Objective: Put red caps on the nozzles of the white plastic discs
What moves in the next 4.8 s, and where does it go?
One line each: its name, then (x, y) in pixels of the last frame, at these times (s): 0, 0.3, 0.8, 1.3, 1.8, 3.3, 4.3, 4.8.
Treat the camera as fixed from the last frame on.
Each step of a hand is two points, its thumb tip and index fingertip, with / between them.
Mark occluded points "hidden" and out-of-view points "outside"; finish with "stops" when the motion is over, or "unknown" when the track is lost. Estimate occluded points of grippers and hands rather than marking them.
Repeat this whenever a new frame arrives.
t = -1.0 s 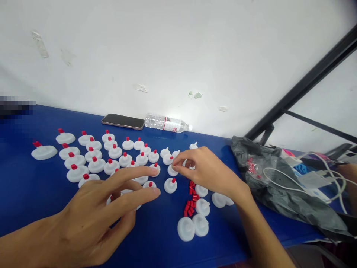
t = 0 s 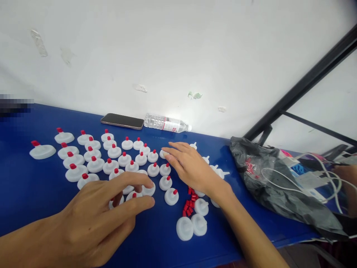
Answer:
white plastic nozzle disc: (163, 154) (160, 155) (139, 179) (139, 182) (138, 182) (143, 194) (170, 151) (182, 146)
small red cap: hidden hidden hidden hidden (180, 167) (157, 192) (169, 159) (169, 157)
left hand: (124, 198)/(147, 202) (132, 186)/(151, 175) (138, 181)/(154, 164) (133, 184)/(156, 173) (134, 185)/(157, 171) (134, 185)/(151, 185) (124, 194)/(153, 193) (126, 192)/(153, 192)
right hand: (163, 154)/(159, 152) (164, 152)/(153, 156) (163, 161)/(160, 172) (189, 176)/(187, 178) (175, 167)/(177, 172) (155, 216)/(146, 174) (158, 176)/(160, 148) (169, 143)/(174, 145)

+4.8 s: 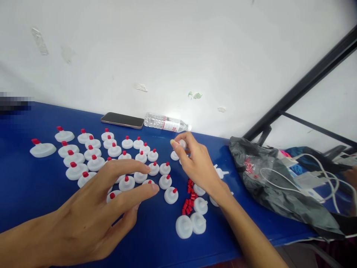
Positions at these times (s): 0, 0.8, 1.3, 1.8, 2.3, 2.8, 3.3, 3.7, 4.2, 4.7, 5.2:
white plastic nozzle disc: (181, 145) (166, 158) stops
white plastic nozzle disc: (175, 156) (175, 156) (175, 156) (175, 155) (163, 159) (145, 185) (147, 187) (142, 190) (146, 184) (144, 186) (148, 203)
small red cap: hidden hidden hidden hidden hidden hidden hidden (190, 179) (178, 180) (156, 183) (158, 219)
left hand: (125, 191)/(153, 190) (128, 192)/(152, 191) (127, 190)/(151, 191) (130, 192)/(152, 193) (125, 187)/(149, 169) (137, 187)/(154, 175) (135, 187)/(158, 175) (136, 192)/(155, 180) (146, 191)/(152, 169) (147, 192)/(149, 169) (135, 207)/(154, 205)
right hand: (169, 142)/(173, 145) (175, 147)/(171, 148) (179, 147)/(179, 151) (178, 150)/(172, 147) (170, 157)/(173, 149) (171, 176)/(172, 172) (201, 173)/(195, 179) (196, 175)/(193, 182) (161, 171)/(153, 166) (153, 199)/(157, 185) (158, 257)/(127, 176)

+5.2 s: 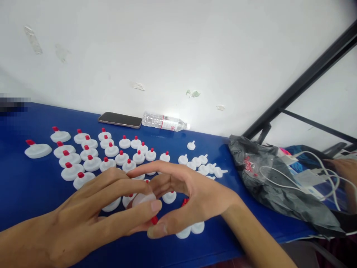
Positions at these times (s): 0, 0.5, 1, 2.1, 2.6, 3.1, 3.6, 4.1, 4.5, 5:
white plastic nozzle disc: (144, 204) (182, 144) (181, 149) (173, 168) stops
white plastic nozzle disc: (183, 160) (183, 160) (183, 160) (182, 160) (147, 194) (147, 197) stops
small red cap: (155, 220) (181, 149) hidden (176, 163) stops
left hand: (131, 208)/(150, 206) (121, 193)/(148, 195) (122, 196)/(150, 199) (121, 195)/(149, 202) (139, 191)/(149, 177) (140, 193)/(152, 190) (139, 194)/(152, 191) (142, 197)/(153, 194) (142, 195)/(153, 194) (127, 189)/(149, 192)
right hand: (153, 259)/(121, 176) (168, 155)/(170, 137) (171, 146)/(174, 149) (184, 150)/(183, 153) (144, 180)/(150, 181) (145, 192)/(157, 178) (147, 189)/(159, 178) (147, 188)/(172, 177) (146, 194)/(164, 177) (180, 151)/(178, 159)

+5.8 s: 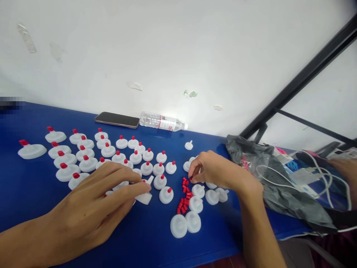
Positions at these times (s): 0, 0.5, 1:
small red cap: (191, 178) (177, 179) (151, 181)
left hand: (123, 187)/(146, 192) (127, 189)/(144, 196) (125, 189)/(143, 199)
right hand: (195, 181)/(191, 183) (164, 167)/(161, 163) (144, 201)/(149, 182)

